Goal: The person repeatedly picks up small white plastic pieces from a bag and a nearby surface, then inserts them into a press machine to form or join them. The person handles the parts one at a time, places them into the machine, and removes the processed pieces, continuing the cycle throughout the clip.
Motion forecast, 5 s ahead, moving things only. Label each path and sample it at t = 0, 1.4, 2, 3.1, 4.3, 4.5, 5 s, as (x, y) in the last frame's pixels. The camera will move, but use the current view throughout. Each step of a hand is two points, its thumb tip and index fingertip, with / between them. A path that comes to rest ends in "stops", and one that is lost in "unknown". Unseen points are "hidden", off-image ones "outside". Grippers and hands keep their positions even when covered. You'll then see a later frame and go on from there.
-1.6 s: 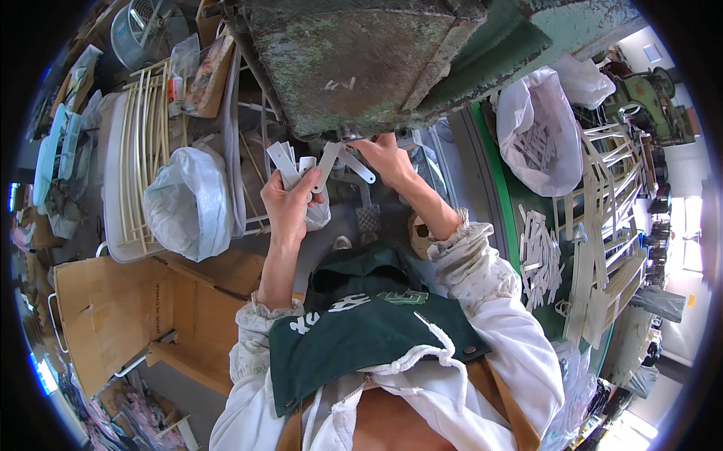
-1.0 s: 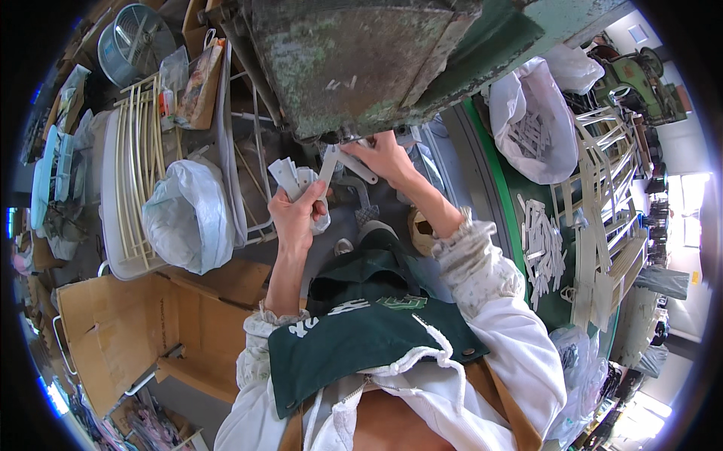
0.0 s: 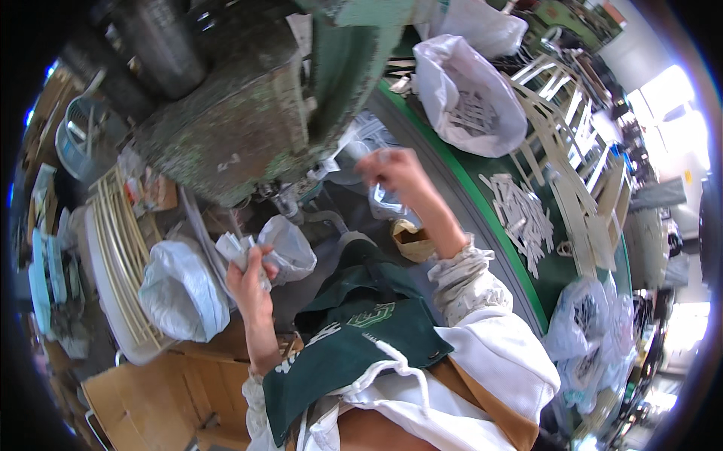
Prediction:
bunch of white plastic strips: (241, 253) (291, 246) (285, 238) (289, 224) (284, 269) (282, 249) (272, 246)
left hand: (254, 248)/(257, 246) (292, 245)/(304, 249) (281, 234)/(294, 246) (285, 212)/(295, 230) (278, 251)/(297, 259) (278, 243)/(288, 236) (270, 238)/(282, 237)
right hand: (368, 161)/(363, 167) (328, 177)/(328, 171) (309, 174)/(304, 167) (301, 220)/(307, 223) (437, 123)/(432, 133) (405, 141)/(397, 128) (301, 186)/(302, 194)

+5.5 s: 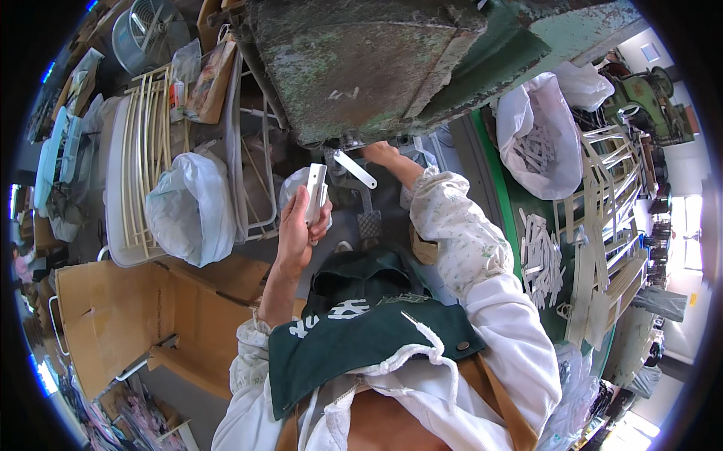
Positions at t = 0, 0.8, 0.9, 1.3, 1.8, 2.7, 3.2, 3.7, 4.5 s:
bunch of white plastic strips: (316, 192) (323, 200) (319, 203) (314, 194) (315, 169) (300, 177) (291, 211) (304, 220) (369, 224)
white plastic strip: (356, 169) (356, 169) (356, 169) (362, 171) (353, 165) (359, 173) (539, 134) hidden hidden
left hand: (303, 188)/(323, 185) (317, 195)/(332, 187) (318, 196)/(329, 193) (317, 177)/(325, 189) (330, 161)/(333, 174) (322, 172)/(324, 177) (289, 200)/(310, 191) (306, 208)/(322, 203) (376, 212)/(386, 216)
right hand: (358, 139)/(354, 130) (358, 141)/(355, 132) (358, 141)/(356, 134) (354, 147)/(353, 144) (354, 171)/(362, 171) (361, 173)/(362, 187) (534, 137)/(524, 139) (516, 238)/(539, 218) (530, 227)/(534, 219)

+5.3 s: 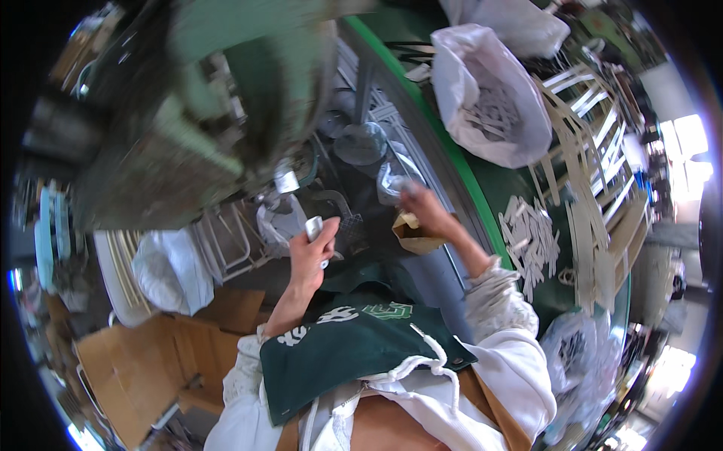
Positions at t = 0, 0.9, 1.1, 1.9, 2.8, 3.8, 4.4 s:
bunch of white plastic strips: (315, 233) (249, 221) (256, 220) (249, 233) (242, 218) (231, 244) (249, 227)
white plastic strip: hidden (280, 216) (282, 213) (274, 215) (278, 204) (490, 112) hidden
white plastic strip: hidden hidden hidden hidden (294, 202) (501, 135) (276, 202)
white plastic strip: hidden hidden hidden hidden (317, 203) hidden (302, 196)
left hand: (335, 226)/(337, 225) (266, 200)/(271, 205) (270, 206)/(278, 207) (252, 231)/(260, 228) (251, 219)/(258, 226) (231, 241)/(241, 234) (254, 223)/(260, 217)
right hand: (403, 196)/(402, 197) (297, 161)/(298, 155) (298, 159)/(297, 153) (267, 193)/(272, 183) (285, 210)/(291, 216) (493, 121)/(494, 123) (285, 195)/(281, 195)

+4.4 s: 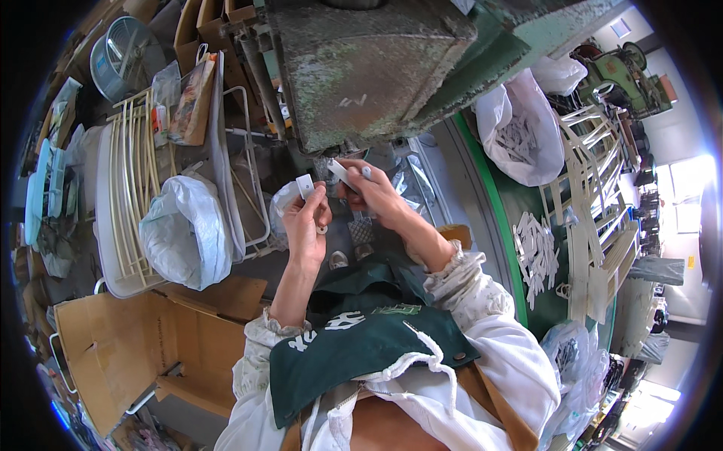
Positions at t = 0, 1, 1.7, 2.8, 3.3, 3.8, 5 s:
bunch of white plastic strips: (308, 194) (309, 190) (325, 170) hidden hidden hidden hidden
white plastic strip: (366, 174) hidden (366, 163) (451, 151) (378, 164) (337, 185) (320, 151)
left hand: (317, 190)/(321, 186) (306, 193)/(321, 191) (324, 169)/(335, 179) (288, 195)/(309, 191) (383, 197)/(383, 200) (339, 183)/(340, 191) (201, 239)/(203, 245)
right hand: (351, 169)/(343, 170) (356, 146)/(352, 131) (345, 180)/(354, 189) (436, 145)/(424, 152) (379, 156)/(360, 175) (343, 150)/(336, 140) (376, 148)/(373, 141)

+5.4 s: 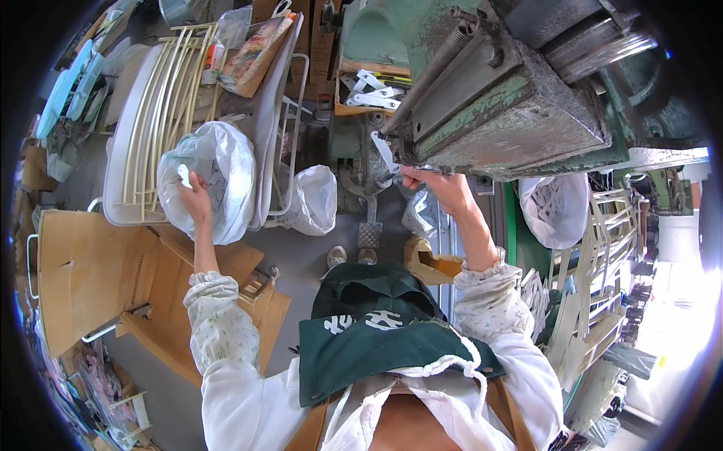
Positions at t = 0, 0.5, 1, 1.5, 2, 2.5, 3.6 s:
bunch of white plastic strips: (184, 176) (333, 243) (378, 248) (337, 217) (358, 186) (347, 186) (349, 268)
left hand: (192, 173)/(194, 175) (347, 223)/(356, 224) (378, 216)/(393, 232) (352, 198)/(355, 198) (385, 182)/(386, 184) (374, 188)/(372, 192) (367, 255)/(369, 255)
right hand: (406, 169)/(404, 166) (405, 200)/(407, 193) (428, 223)/(423, 218) (421, 178)/(416, 172) (403, 181)/(405, 198) (412, 199)/(406, 214) (512, 277)/(537, 278)

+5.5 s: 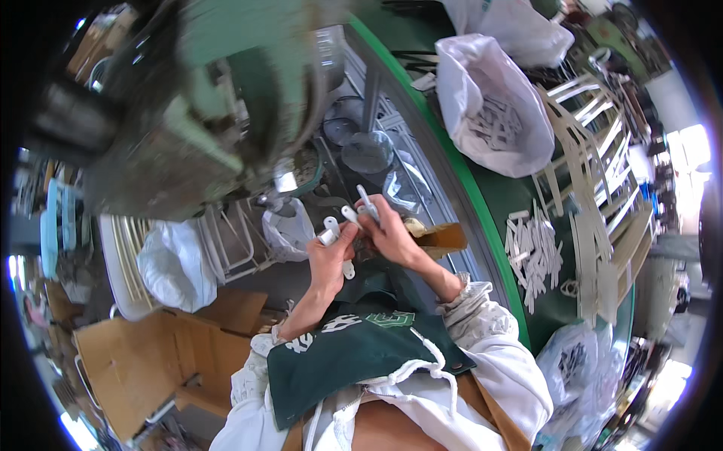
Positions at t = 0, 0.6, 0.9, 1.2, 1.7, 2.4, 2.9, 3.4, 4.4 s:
bunch of white plastic strips: (332, 236) (290, 250) (253, 248) (248, 229) (270, 260) (263, 265) (263, 260) (280, 279) (237, 224)
white plastic strip: (352, 216) (308, 256) (268, 239) (268, 222) (266, 224) (266, 224) (266, 224) (264, 216) (271, 216)
few white plastic strips: (368, 204) (329, 250) hidden hidden hidden hidden hidden (302, 238) (295, 202)
left hand: (346, 232)/(348, 228) (303, 242)/(308, 247) (260, 233)/(266, 231) (261, 212)/(267, 211) (263, 240)/(269, 231) (257, 241)/(265, 235) (256, 235)/(263, 227) (279, 251)/(292, 245) (253, 208)/(261, 213)
right hand: (377, 209)/(376, 203) (315, 263)/(314, 270) (313, 175)/(319, 172) (313, 167)/(316, 162) (299, 166)/(298, 160) (313, 164)/(308, 144) (272, 197)/(279, 193) (299, 238)/(279, 234) (275, 219)/(282, 230)

